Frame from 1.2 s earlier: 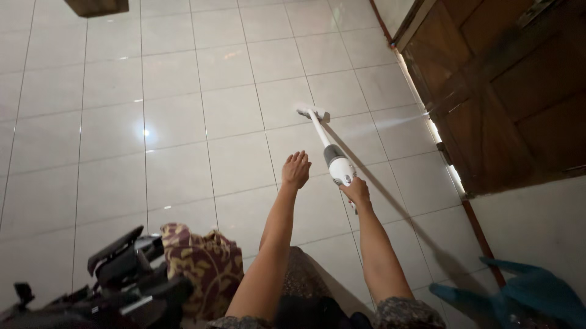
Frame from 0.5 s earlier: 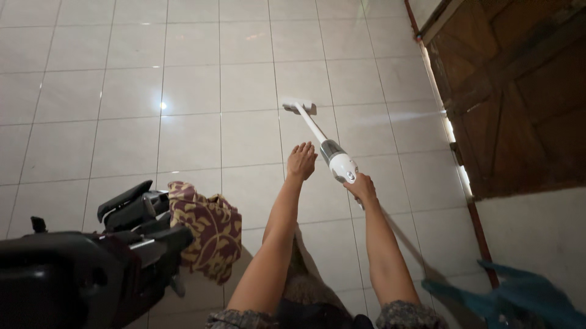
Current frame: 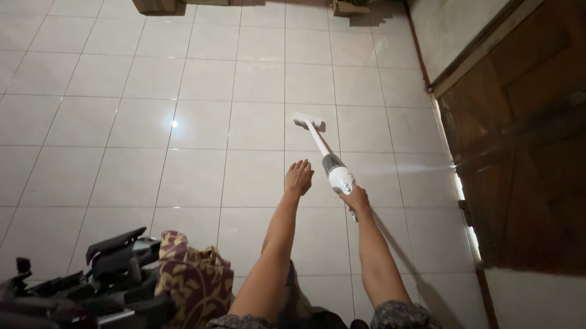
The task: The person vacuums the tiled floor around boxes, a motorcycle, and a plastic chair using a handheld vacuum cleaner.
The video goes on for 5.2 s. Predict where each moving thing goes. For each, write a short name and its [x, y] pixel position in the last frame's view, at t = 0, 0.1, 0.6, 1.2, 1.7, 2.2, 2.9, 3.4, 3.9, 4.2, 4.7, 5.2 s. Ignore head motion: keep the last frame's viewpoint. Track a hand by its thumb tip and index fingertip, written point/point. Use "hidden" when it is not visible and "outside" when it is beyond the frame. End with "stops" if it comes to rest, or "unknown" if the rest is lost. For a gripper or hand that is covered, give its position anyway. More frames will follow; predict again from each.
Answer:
white handheld stick vacuum cleaner: [332, 164] [324, 159] [309, 138] [311, 144] [314, 156] [320, 139] [329, 115] [321, 128] [316, 153] [317, 150] [300, 125] [295, 134]
left hand: [313, 171]/[309, 163] [304, 167]/[299, 159] [288, 149]/[284, 142] [287, 166]/[281, 160] [287, 172]/[280, 165] [292, 150]/[285, 142] [315, 148]/[306, 144] [312, 154]/[302, 151] [307, 172]/[297, 169] [307, 174]/[297, 171] [298, 165]/[288, 163] [297, 172]/[287, 170]
right hand: [340, 194]/[349, 193] [333, 189]/[342, 188] [315, 165]/[324, 164] [319, 171]/[326, 169] [328, 186]/[336, 174] [337, 169]/[345, 165] [345, 140]/[350, 129] [342, 150]/[344, 130] [346, 170]/[348, 163] [343, 167]/[346, 161] [326, 141]/[323, 124] [322, 148]/[322, 142]

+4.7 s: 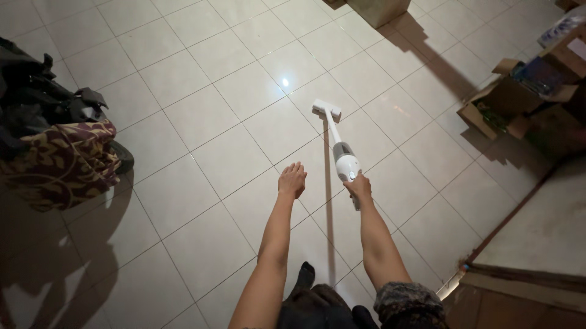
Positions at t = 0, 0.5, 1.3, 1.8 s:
white handheld stick vacuum cleaner: [342, 151] [331, 153] [316, 190] [313, 178]
left hand: [305, 174]/[301, 166] [298, 178]/[295, 170] [291, 199]/[288, 188] [289, 189]/[287, 180]
right hand: [345, 183]/[360, 171] [337, 185]/[345, 183] [333, 224]/[341, 220] [327, 210]/[335, 207]

